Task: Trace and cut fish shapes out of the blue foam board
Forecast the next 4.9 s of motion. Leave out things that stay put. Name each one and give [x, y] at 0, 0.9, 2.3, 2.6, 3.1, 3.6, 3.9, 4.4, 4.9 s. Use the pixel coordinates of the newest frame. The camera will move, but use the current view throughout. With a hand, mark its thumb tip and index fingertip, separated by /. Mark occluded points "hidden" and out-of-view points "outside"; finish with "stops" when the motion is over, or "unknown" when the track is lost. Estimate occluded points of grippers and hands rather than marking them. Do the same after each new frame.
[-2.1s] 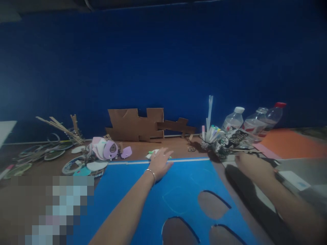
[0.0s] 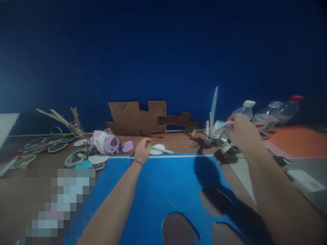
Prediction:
white craft knife: [223, 126] [176, 176] [182, 157] [184, 155] [184, 155] [184, 155] [185, 155] [188, 157] [202, 156]
left hand: [149, 145]/[151, 142] [146, 145]/[149, 144] [148, 146]/[150, 145] [148, 145]/[151, 145] [148, 146]/[151, 145] [148, 146]/[151, 146] [148, 146]/[151, 146] [149, 146]/[151, 146] [155, 150]/[157, 150]
right hand: [232, 123]/[229, 122] [186, 173]/[183, 169] [184, 161]/[184, 168] [186, 160]/[183, 161] [186, 159]/[183, 162] [186, 159]/[184, 162] [186, 161]/[184, 162] [190, 157]/[186, 153] [201, 151]/[195, 151]

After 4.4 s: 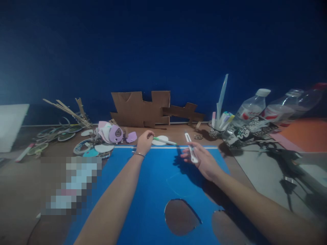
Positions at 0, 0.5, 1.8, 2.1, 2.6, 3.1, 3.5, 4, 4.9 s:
white craft knife: [191, 148] [206, 147] [203, 153] [198, 157] [192, 162] stops
white marker with green cap: [165, 142] [168, 142] [181, 128] stops
left hand: [152, 136]/[154, 136] [158, 141]/[160, 141] [170, 146]/[166, 145] [171, 144]/[167, 143] stops
right hand: [194, 148]/[189, 143] [206, 142]/[199, 142] [186, 160]/[193, 165] [181, 161]/[186, 165] [176, 165]/[180, 169] stops

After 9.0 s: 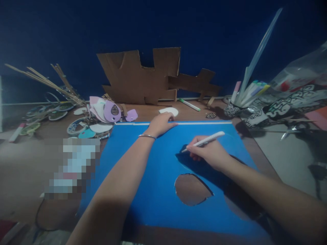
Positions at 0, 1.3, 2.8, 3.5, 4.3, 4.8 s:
white craft knife: [204, 141] [205, 139] [205, 137] [206, 137] [210, 135] [208, 136]
right hand: [186, 147]/[190, 150] [187, 145]/[192, 148] [188, 144]/[193, 147] [189, 144]/[194, 147] stops

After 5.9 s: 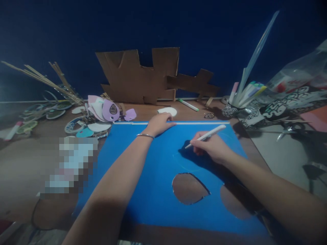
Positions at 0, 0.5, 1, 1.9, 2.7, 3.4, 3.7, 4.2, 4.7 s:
white craft knife: [207, 135] [206, 136] [206, 136] [207, 136] [204, 135] [202, 142] stops
right hand: [190, 141]/[195, 145] [189, 142]/[194, 146] [189, 142]/[194, 146] [189, 142]/[194, 146] [186, 144]/[190, 146] [181, 146]/[187, 150] stops

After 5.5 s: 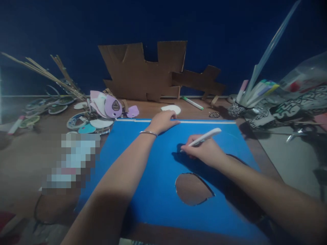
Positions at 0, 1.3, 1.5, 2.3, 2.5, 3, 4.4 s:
right hand: [182, 146]/[188, 151] [183, 146]/[191, 152] [183, 146]/[191, 152] [183, 146]/[191, 151] [184, 145]/[192, 150] [185, 145]/[191, 150] [188, 144]/[194, 148]

